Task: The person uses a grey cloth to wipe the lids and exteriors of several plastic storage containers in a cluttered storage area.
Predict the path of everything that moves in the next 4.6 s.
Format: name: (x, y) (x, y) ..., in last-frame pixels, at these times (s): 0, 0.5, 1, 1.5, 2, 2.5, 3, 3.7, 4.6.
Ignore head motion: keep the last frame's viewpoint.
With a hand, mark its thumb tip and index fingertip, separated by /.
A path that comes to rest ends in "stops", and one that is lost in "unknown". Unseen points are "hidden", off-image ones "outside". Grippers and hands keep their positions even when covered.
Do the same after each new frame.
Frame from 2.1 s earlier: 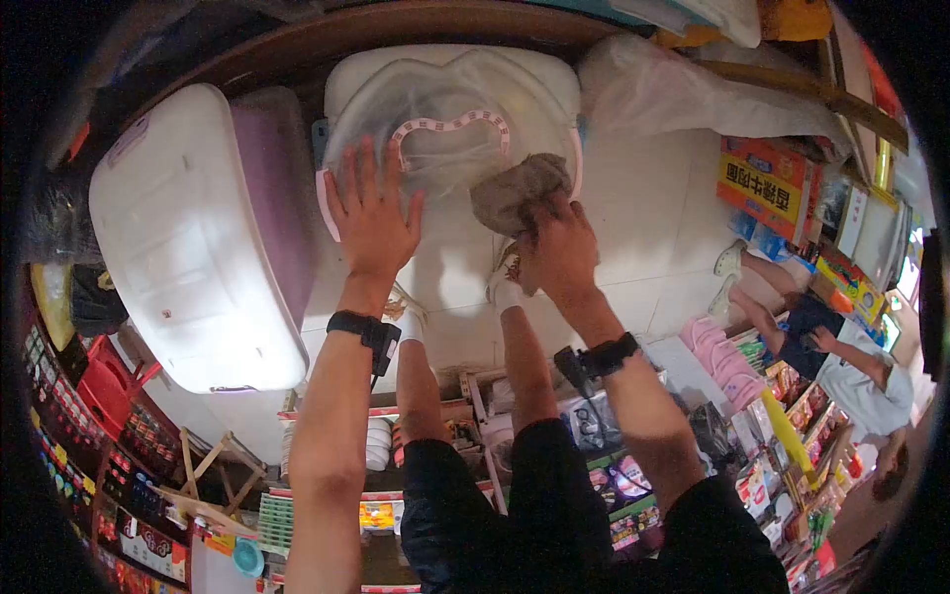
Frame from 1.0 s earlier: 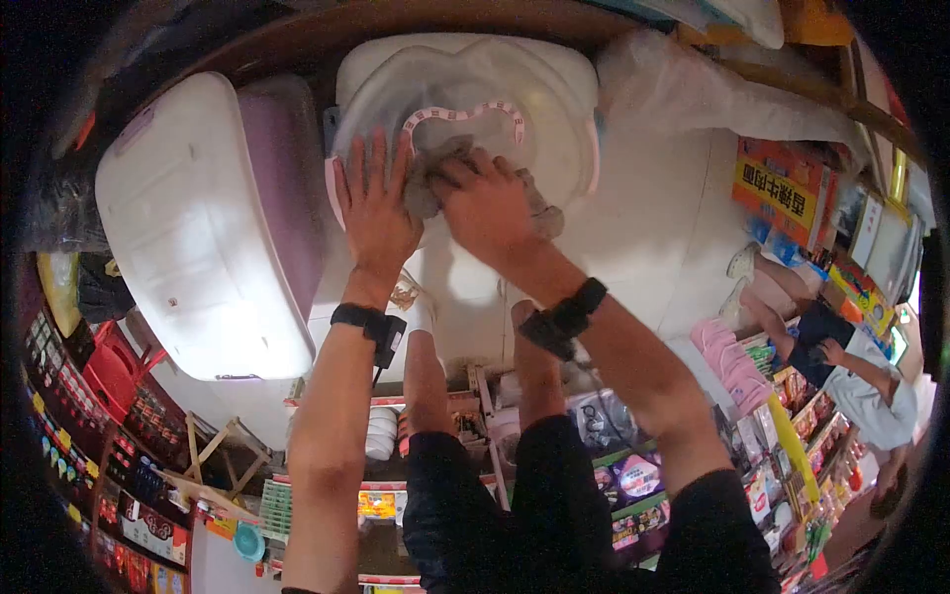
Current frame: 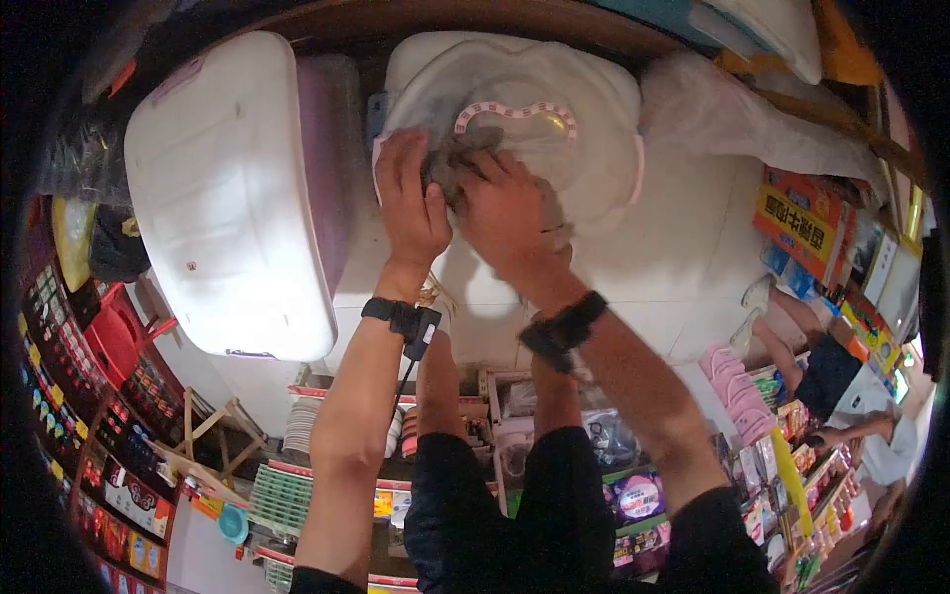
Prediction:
grey cloth: (482, 171) (453, 167) (453, 210) (556, 215) (475, 231) (691, 209) (586, 203) (620, 92) (419, 98)
left hand: (439, 177)/(424, 131) (387, 189)/(370, 169) (392, 191)/(384, 168) (391, 190)/(380, 166) (392, 189)/(379, 168) (384, 189)/(373, 166) (387, 192)/(377, 168) (392, 190)/(378, 167) (392, 190)/(384, 171)
right hand: (465, 194)/(459, 170) (426, 173)/(421, 150) (455, 234)/(430, 215) (553, 260)/(528, 237) (529, 256)/(495, 242) (704, 240)/(694, 215) (614, 236)/(596, 204) (618, 88)/(623, 57) (401, 133)/(373, 118)

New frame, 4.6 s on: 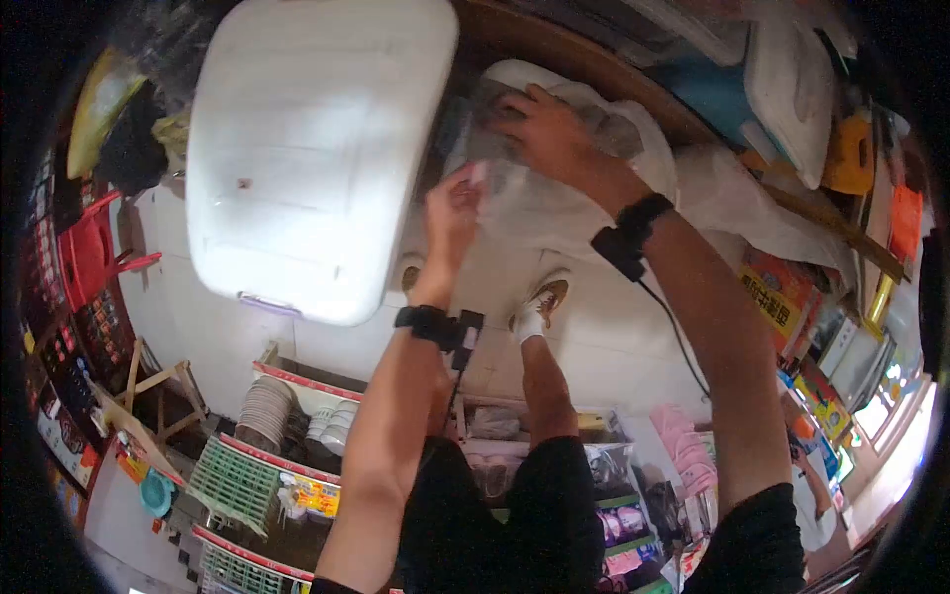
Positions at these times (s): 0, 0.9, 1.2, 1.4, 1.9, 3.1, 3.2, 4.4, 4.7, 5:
grey cloth: (512, 116) (298, 219) stops
clear round container with pink handle: (572, 166) (584, 175) (581, 174) (583, 184) (644, 288) (568, 242) (494, 215) (249, 48) stops
left hand: (478, 185)/(471, 166) (386, 237)/(362, 182) (500, 166)/(477, 139) (499, 182)/(481, 170) (552, 393)/(549, 382) (421, 477)/(394, 429) (312, 483)/(280, 419) (304, 72)/(344, 7) (720, 194)/(699, 176) (757, 146)/(742, 119)
right hand: (512, 139)/(494, 117) (652, 233)/(669, 219) (653, 239)/(655, 231) (649, 241)/(660, 230) (731, 284)/(741, 254) (787, 182)/(770, 119) (775, 162)/(753, 95) (661, 193)/(657, 174) (836, 174)/(832, 174) (834, 70)/(831, 64)

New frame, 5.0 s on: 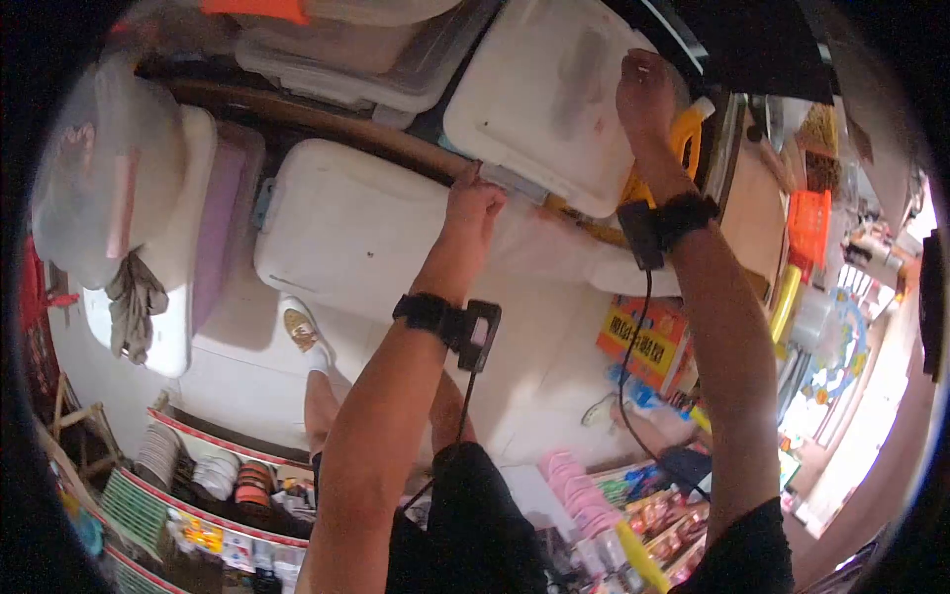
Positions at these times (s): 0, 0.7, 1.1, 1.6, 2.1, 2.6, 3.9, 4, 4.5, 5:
blue storage box with white lid: (552, 97) (552, 93) (549, 94) (522, 143) (551, 194) (499, 251) (329, 294) (335, 289) (348, 274) (347, 266)
left hand: (502, 185)/(493, 159) (541, 176)/(527, 171) (532, 170)/(527, 168) (518, 235)/(509, 222) (502, 310)/(490, 287) (479, 385)/(470, 362) (241, 275)/(231, 285) (249, 265)/(239, 279) (267, 234)/(251, 237) (125, 316)/(101, 287)
right hand: (626, 59)/(629, 55) (592, 11)/(597, 7) (609, 6)/(603, 1) (587, 33)/(573, 25) (648, 68)/(633, 73) (578, 127)/(592, 117) (436, 282)/(415, 280) (441, 287)/(418, 287) (438, 287)/(424, 284) (427, 329)/(429, 317)

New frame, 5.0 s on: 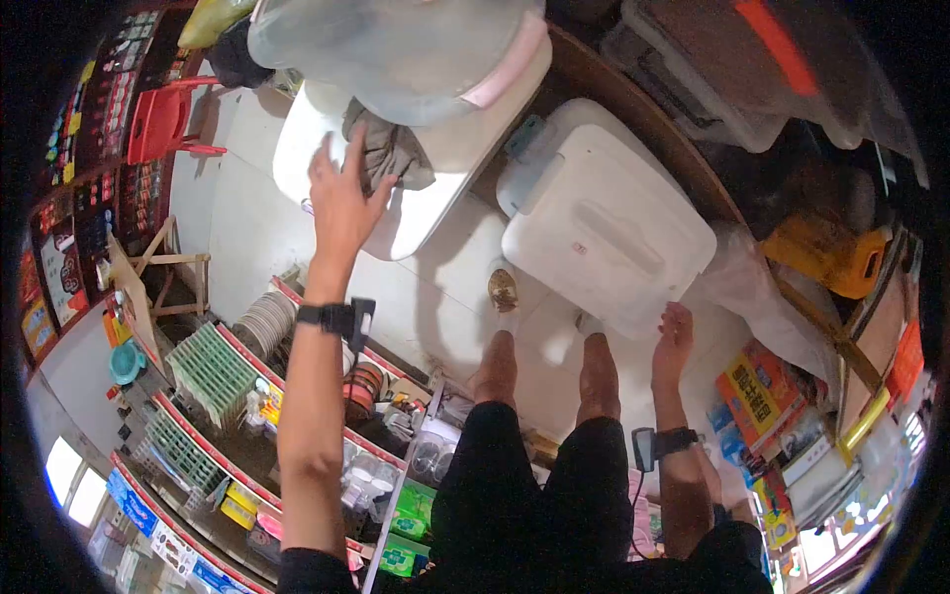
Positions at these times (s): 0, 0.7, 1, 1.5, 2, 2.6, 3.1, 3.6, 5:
grey cloth: (389, 151) (547, 353) (608, 276) (602, 215) (588, 208) (522, 313) (562, 263) (532, 251) (566, 231)
left hand: (378, 173)/(363, 128) (511, 368)/(520, 334) (549, 273)/(541, 258) (528, 217)/(520, 192) (501, 207)/(514, 200) (468, 282)/(471, 274) (537, 258)/(533, 239) (488, 223)/(487, 207) (488, 225)/(499, 222)
right hand: (668, 313)/(670, 304) (588, 364)/(592, 334) (656, 281)/(669, 268) (551, 216)/(583, 159) (560, 222)/(570, 186) (509, 348)/(510, 316) (588, 260)/(629, 238) (541, 257)/(554, 219) (582, 231)/(596, 189)

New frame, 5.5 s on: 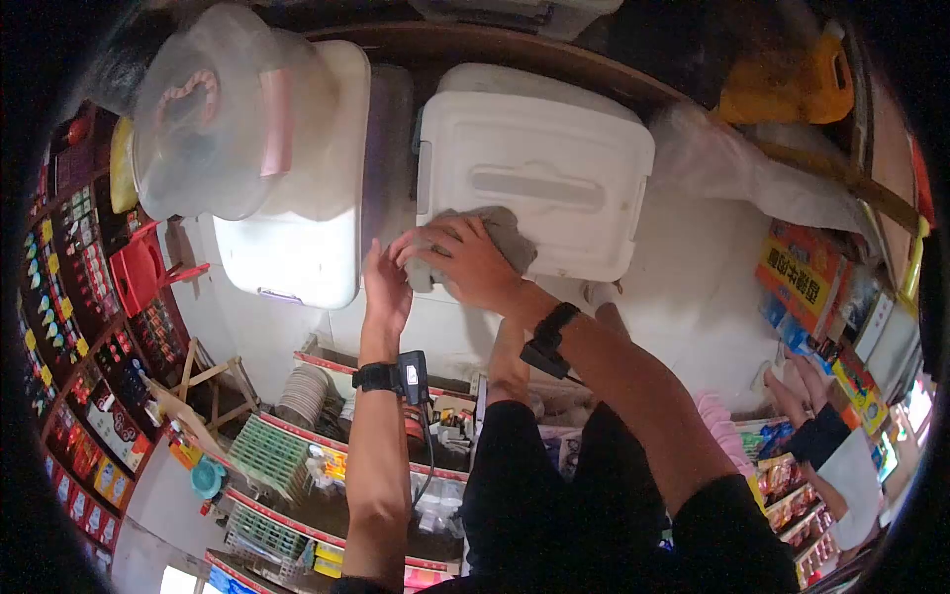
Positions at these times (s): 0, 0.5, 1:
grey cloth: (475, 247) (444, 220) (562, 260)
left hand: (376, 238)/(408, 233) (364, 254)/(396, 245) (420, 198)/(415, 201)
right hand: (450, 273)/(418, 252) (415, 250)/(396, 224) (540, 287)/(510, 270)

